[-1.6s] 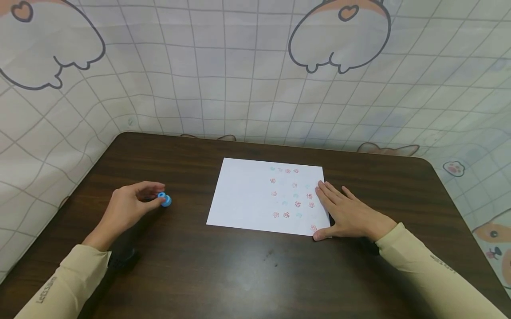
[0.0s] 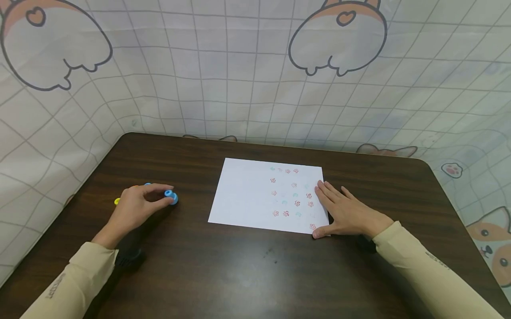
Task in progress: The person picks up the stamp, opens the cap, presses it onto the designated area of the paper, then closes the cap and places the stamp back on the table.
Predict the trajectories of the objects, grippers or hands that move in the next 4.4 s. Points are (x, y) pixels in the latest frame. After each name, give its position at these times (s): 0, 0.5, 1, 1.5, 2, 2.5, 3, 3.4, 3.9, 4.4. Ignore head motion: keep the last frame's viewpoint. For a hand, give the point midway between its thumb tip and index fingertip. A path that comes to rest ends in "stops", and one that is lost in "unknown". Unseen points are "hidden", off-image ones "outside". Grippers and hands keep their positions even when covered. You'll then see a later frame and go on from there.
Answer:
light blue stamp: (170, 195) (176, 190) (183, 189) (194, 180) (207, 175) (227, 174) (246, 174) (259, 179) (271, 185) (274, 189)
light blue stamp cap: (174, 200) (181, 194) (189, 193) (201, 184) (215, 179) (236, 177) (254, 177) (267, 182) (279, 188) (283, 192)
left hand: (176, 193) (182, 189) (188, 187) (198, 178) (210, 171) (230, 171) (248, 171) (260, 176) (271, 181) (274, 187)
right hand: (311, 208) (311, 207) (311, 201) (316, 187) (319, 179) (312, 176) (307, 177) (301, 181) (295, 187) (287, 196)

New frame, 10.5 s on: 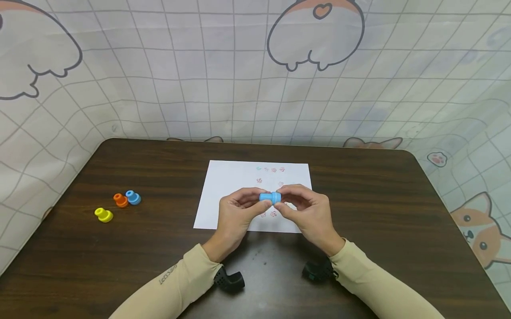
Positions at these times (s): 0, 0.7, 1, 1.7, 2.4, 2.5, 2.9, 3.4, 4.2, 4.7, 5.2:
light blue stamp: (268, 197) (267, 196) (267, 195) (269, 193) (271, 196) (272, 195) (273, 199) (275, 205) (279, 213) (283, 217) (283, 216)
light blue stamp cap: (278, 198) (281, 197) (282, 196) (292, 187) (299, 184) (299, 183) (303, 181) (308, 178) (312, 177) (315, 173) (310, 168)
left hand: (267, 196) (265, 194) (265, 193) (267, 191) (271, 194) (271, 194) (274, 197) (276, 203) (280, 212) (283, 215) (284, 214)
right hand: (275, 199) (278, 198) (280, 196) (289, 188) (296, 184) (297, 184) (301, 182) (306, 179) (311, 178) (313, 174) (309, 170)

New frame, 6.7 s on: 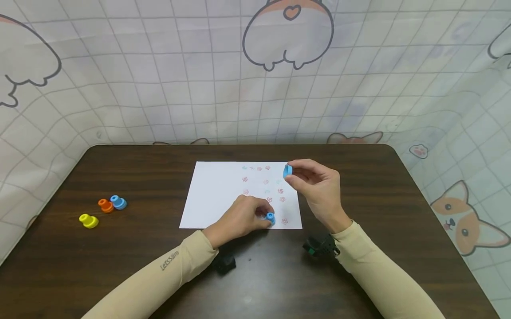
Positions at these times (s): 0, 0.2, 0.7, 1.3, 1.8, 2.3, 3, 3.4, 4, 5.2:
light blue stamp: hidden (270, 218) (268, 210) (251, 202) (239, 206) (236, 209) stops
light blue stamp cap: hidden (288, 170) (288, 170) (278, 175) (267, 186) (259, 195) (250, 207) (247, 211) stops

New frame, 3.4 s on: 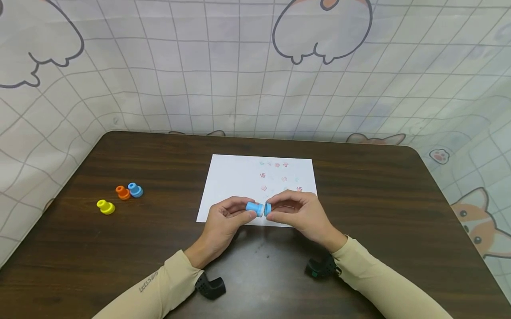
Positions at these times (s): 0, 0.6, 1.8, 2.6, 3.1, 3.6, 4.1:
light blue stamp: (255, 209) (256, 209) (259, 209) (247, 199) (219, 200) (192, 203) (164, 207)
light blue stamp cap: (267, 209) (265, 212) (268, 211) (255, 203) (227, 202) (198, 205) (171, 210)
left hand: (255, 207) (255, 207) (258, 207) (248, 200) (222, 200) (195, 202) (169, 206)
right hand: (267, 209) (264, 212) (265, 210) (268, 202) (282, 190) (292, 193) (299, 198)

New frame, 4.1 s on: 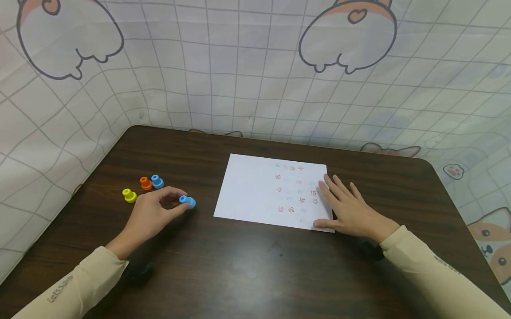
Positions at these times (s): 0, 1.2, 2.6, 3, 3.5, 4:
light blue stamp: (186, 200) (155, 204) (137, 202) stops
light blue stamp cap: (192, 204) (160, 209) (141, 206) stops
left hand: (190, 200) (160, 203) (142, 200) (139, 198) (138, 187) (152, 175)

